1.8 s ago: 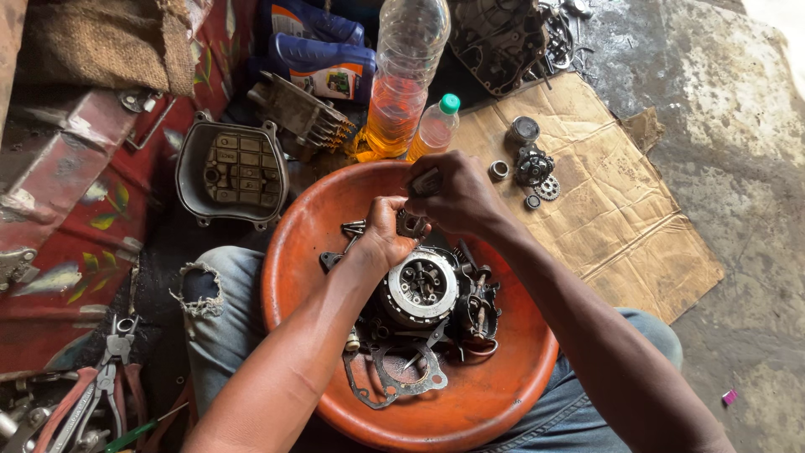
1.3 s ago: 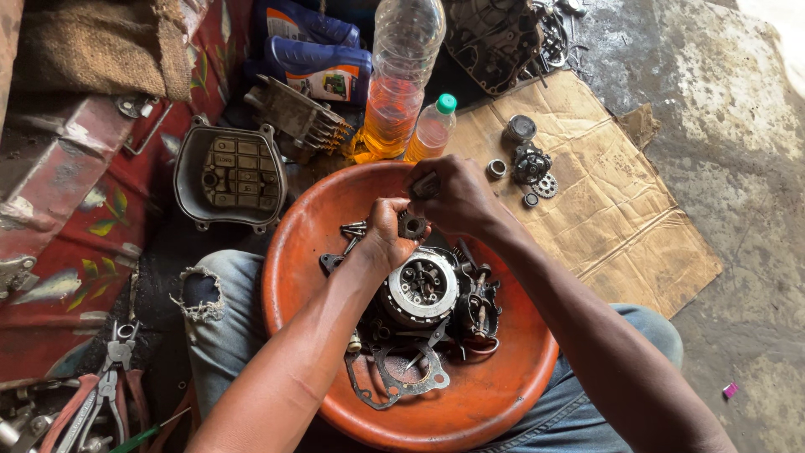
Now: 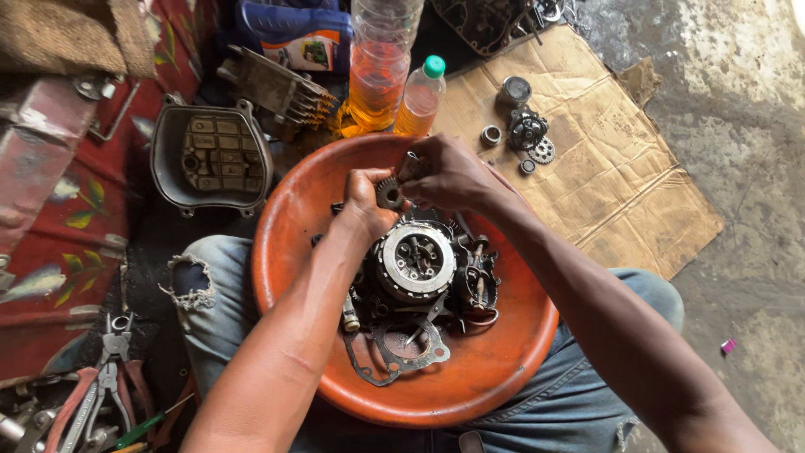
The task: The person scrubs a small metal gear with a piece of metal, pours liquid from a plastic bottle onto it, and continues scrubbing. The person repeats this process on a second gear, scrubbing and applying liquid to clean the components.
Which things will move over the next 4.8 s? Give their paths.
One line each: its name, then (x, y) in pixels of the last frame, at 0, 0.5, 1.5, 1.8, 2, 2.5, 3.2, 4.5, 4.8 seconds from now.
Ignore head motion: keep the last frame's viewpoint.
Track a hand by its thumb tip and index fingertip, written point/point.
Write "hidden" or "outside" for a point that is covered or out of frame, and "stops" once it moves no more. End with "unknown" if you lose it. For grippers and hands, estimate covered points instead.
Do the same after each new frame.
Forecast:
small metal gear: (391, 194) (402, 199) (378, 186) (377, 193) (386, 200) (395, 205) (373, 190) (366, 186) (357, 181)
flat metal scrubbing piece: (409, 167) (402, 157) (426, 172) (432, 176) (425, 170) (398, 158) (426, 215) hidden hidden
dark engine gasket: (395, 351) (395, 351) (395, 351) (395, 351) (395, 351) (395, 351) (395, 351) (407, 305) (405, 250)
left hand: (386, 169)/(397, 169) (396, 173)/(415, 173) (377, 163)/(382, 173) (378, 165)/(387, 175) (389, 171)/(395, 176) (390, 167)/(406, 167) (372, 165)/(372, 171) (365, 160)/(366, 166) (356, 153)/(356, 160)
right hand: (411, 192)/(407, 179) (399, 181)/(400, 160) (419, 207)/(417, 204) (419, 189)/(419, 176) (408, 193)/(412, 173) (384, 181)/(382, 160) (433, 224)/(441, 213) (465, 296)/(450, 285) (485, 241)/(475, 244)

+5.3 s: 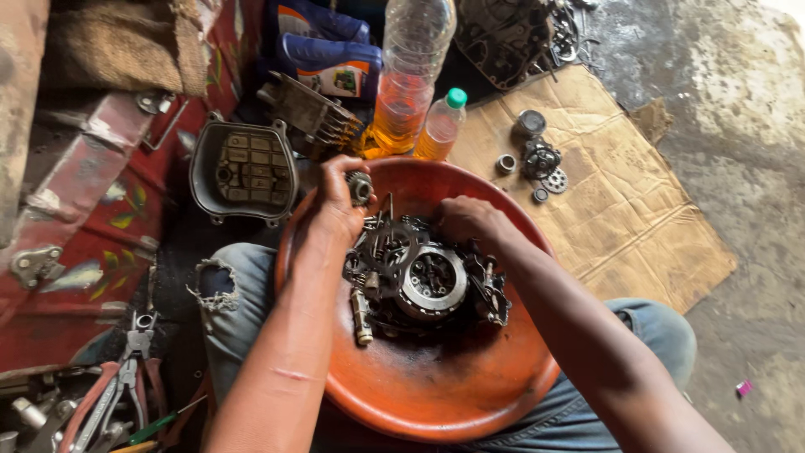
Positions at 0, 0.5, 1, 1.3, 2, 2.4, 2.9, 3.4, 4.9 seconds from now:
small metal gear: (360, 187) (372, 194) (401, 209) (400, 210) (388, 195) (409, 203) (383, 201) (390, 199) (402, 204)
thin metal pin: hidden hidden (423, 210) (426, 203) (442, 202) (436, 207) hidden hidden (431, 196)
left hand: (357, 161)/(359, 168) (375, 166)/(376, 171) (415, 182)/(416, 192) (416, 191)/(415, 192) (417, 195)/(412, 198) (430, 198)/(425, 199) (384, 171)/(394, 176) (384, 172)/(408, 180) (421, 187)/(424, 181)
right hand: (433, 227)/(435, 224) (432, 219)/(430, 218) (435, 213)/(433, 218) (434, 211)/(433, 211) (445, 214)/(449, 210) (436, 215)/(438, 210) (454, 224)/(445, 225) (444, 209)/(440, 198) (443, 201)/(436, 197)

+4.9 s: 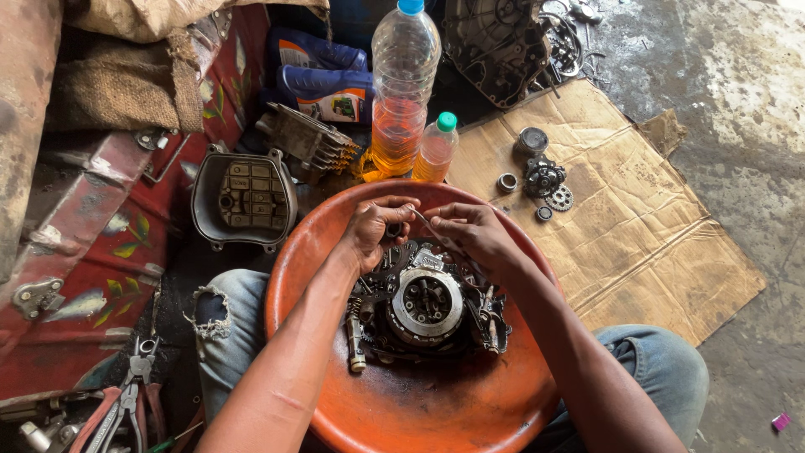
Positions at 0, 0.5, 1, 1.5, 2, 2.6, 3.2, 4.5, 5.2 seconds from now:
thin metal pin: (423, 219) (424, 218) (425, 229) (417, 220) (411, 226) (410, 231) (420, 225) hidden hidden
left hand: (412, 210)/(415, 204) (412, 210)/(413, 204) (401, 204)/(400, 198) (390, 207)/(395, 192) (381, 206)/(379, 203) (383, 209)/(371, 191) (395, 219)/(367, 194) (377, 207)/(382, 199) (369, 199)/(382, 206)
right hand: (434, 224)/(427, 220) (438, 225)/(431, 208) (438, 225)/(437, 209) (417, 234)/(429, 203) (416, 236)/(434, 201) (418, 237)/(438, 199) (416, 238)/(451, 211) (458, 246)/(456, 232) (459, 135)/(446, 160)

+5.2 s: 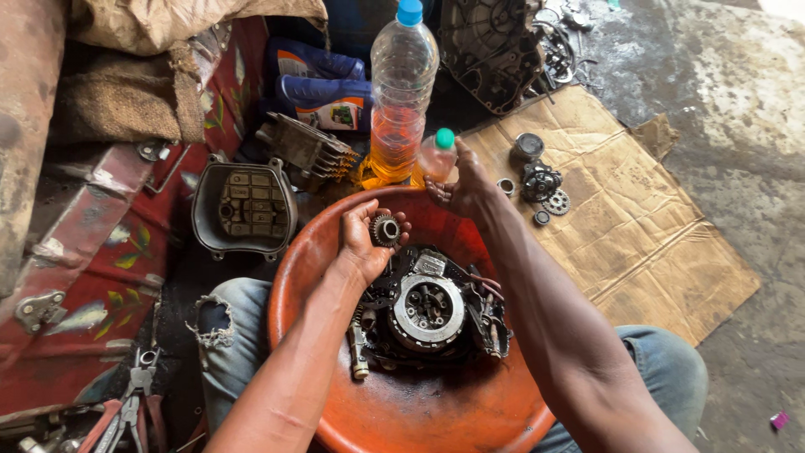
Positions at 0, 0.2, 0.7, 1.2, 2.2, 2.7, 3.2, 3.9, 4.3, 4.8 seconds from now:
small metal gear: (385, 230) (386, 231) (399, 236) (400, 237) (400, 241) (394, 236) (397, 237) (396, 236) (406, 239) (415, 236)
small green-capped plastic bottle: (436, 160) (437, 171) (476, 192) (475, 191) (475, 197) (483, 190) (485, 192) (486, 185) stops
left hand: (373, 204)/(385, 210) (379, 201)/(389, 211) (395, 213)/(411, 213) (395, 214)/(411, 213) (400, 214)/(416, 220) (385, 218)/(397, 208) (388, 220)/(400, 204) (379, 218)/(407, 205) (409, 215)/(413, 220) (409, 204)/(417, 217)
right hand: (460, 139)/(446, 164) (447, 149)/(443, 164) (441, 226)/(463, 182) (436, 229)/(453, 187) (432, 223)/(454, 182) (439, 215)/(457, 186) (439, 217)/(456, 189) (444, 213)/(461, 184) (448, 205)/(469, 178) (450, 207)/(470, 179)

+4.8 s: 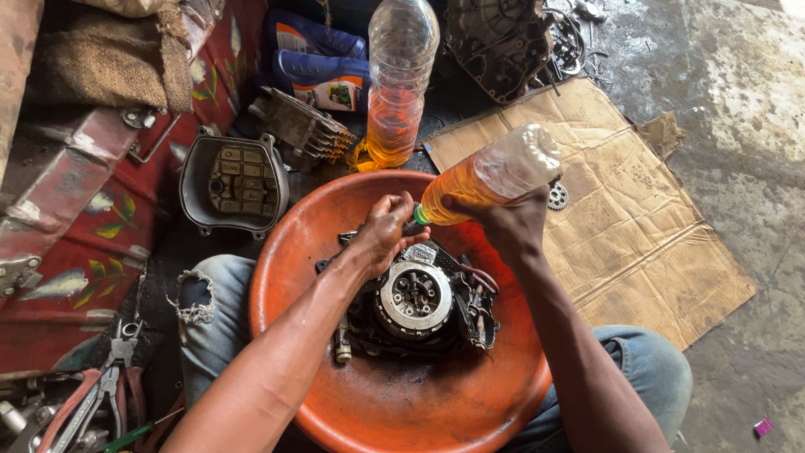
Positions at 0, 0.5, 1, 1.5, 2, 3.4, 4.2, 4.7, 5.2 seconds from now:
small metal gear: (411, 226) (411, 226) (414, 227) (403, 219) (404, 228) (394, 220) (404, 231) (410, 220) (404, 214)
left hand: (408, 193)/(415, 207) (410, 206)/(407, 208) (425, 223)/(426, 220) (405, 204)/(416, 203) (412, 208)/(417, 214) (367, 203)/(391, 206) (405, 207)/(407, 203) (405, 200)/(411, 201) (397, 191)/(407, 200)
right hand: (449, 199)/(472, 170) (449, 196)/(480, 168) (450, 202)/(473, 173) (457, 193)/(484, 167) (451, 202)/(478, 167) (436, 204)/(467, 175) (448, 200)/(473, 169) (463, 185)/(479, 171) (441, 201)/(480, 168)

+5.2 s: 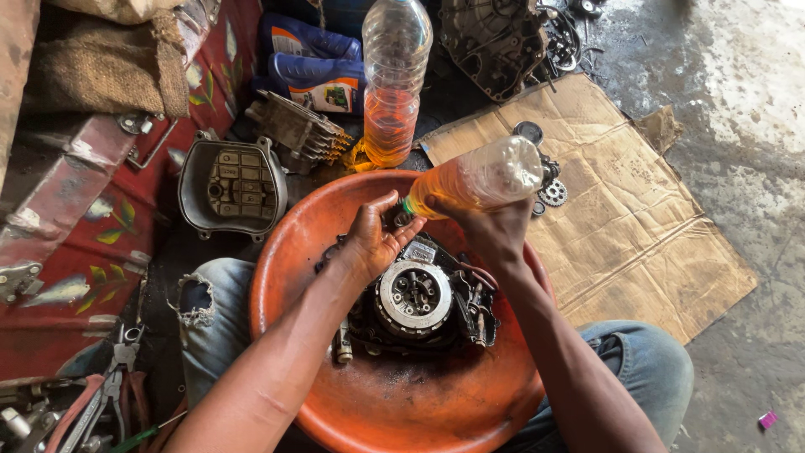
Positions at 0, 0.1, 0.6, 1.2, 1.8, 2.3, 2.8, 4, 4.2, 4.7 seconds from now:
small metal gear: (400, 215) (399, 216) (396, 217) (394, 215) (394, 214) (395, 222) (397, 220) (393, 205) (386, 203) (392, 207)
small green-capped plastic bottle: (475, 179) (482, 179) (474, 182) (471, 185) (477, 180) (471, 183) (480, 177) (463, 125) (438, 123) (426, 140)
left hand: (392, 192)/(402, 201) (390, 193)/(406, 205) (391, 189)/(402, 203) (387, 186)/(399, 204) (386, 185)/(403, 205) (391, 192)/(406, 215) (387, 193)/(403, 221) (411, 207)/(397, 206) (405, 197)/(395, 205) (404, 215)/(397, 210)
right hand: (434, 201)/(473, 167) (437, 201)/(471, 170) (433, 207)/(463, 175) (430, 214)/(458, 182) (437, 206)/(465, 172) (431, 210)/(458, 176) (449, 193)/(470, 169) (496, 111)/(460, 118) (463, 110)/(435, 114) (449, 156)/(434, 166)

